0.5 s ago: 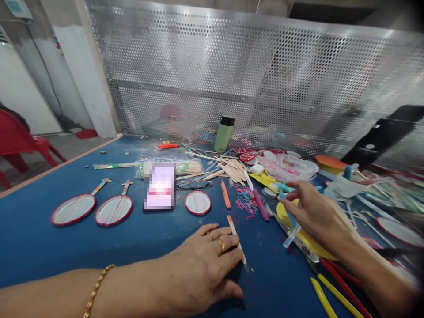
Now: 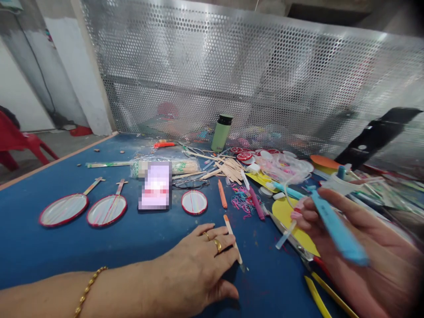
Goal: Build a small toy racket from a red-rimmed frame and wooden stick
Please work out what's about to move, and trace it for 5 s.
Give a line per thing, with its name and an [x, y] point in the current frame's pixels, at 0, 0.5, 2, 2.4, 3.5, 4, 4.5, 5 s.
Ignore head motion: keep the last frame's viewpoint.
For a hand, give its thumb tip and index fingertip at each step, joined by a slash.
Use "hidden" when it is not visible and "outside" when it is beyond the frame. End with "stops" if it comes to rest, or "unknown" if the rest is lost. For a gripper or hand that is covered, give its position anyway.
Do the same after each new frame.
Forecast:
light blue marker: [337, 227] [315, 248] [251, 236] [253, 236] [252, 236] [253, 237] stops
left hand: [243, 301]/[243, 261] [244, 302]/[248, 256] [246, 305]/[240, 255] [245, 304]/[240, 254] [244, 302]/[240, 252] [244, 303]/[242, 254] stops
right hand: [324, 214]/[321, 194] [280, 228]/[264, 216] [241, 226]/[237, 227] stops

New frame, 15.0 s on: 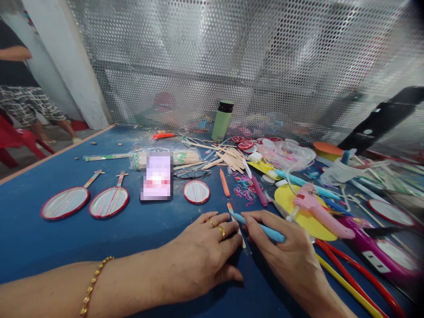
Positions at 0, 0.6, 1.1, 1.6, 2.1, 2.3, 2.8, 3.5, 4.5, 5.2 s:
light blue marker: [258, 227] [261, 227] [259, 225] [257, 226] [258, 227] [273, 227] [278, 186] [238, 182] stops
purple marker: [259, 192] [259, 192] [259, 192] [259, 192] [259, 192] [259, 192] [259, 192] [259, 192] [317, 224] [266, 231]
left hand: [247, 284]/[245, 239] [248, 284]/[245, 240] [248, 283]/[245, 241] [248, 284]/[246, 240] [247, 285]/[246, 241] [246, 285]/[247, 242] [248, 286]/[249, 243] [250, 289]/[249, 248] [249, 290]/[247, 246] [254, 301]/[247, 248]
right hand: [247, 216]/[240, 219] [251, 217]/[244, 222] [248, 215]/[241, 218] [247, 217]/[239, 220] [249, 218]/[242, 223] [260, 219]/[251, 211] [273, 191]/[259, 182] [266, 177]/[266, 183] [314, 221]/[302, 211] [263, 228]/[257, 225]

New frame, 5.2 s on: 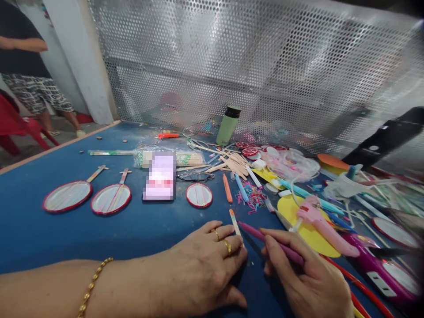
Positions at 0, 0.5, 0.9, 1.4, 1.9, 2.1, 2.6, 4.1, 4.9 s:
purple marker: [270, 243] [267, 241] [262, 242] [263, 241] [265, 242] [263, 241] [267, 243] stops

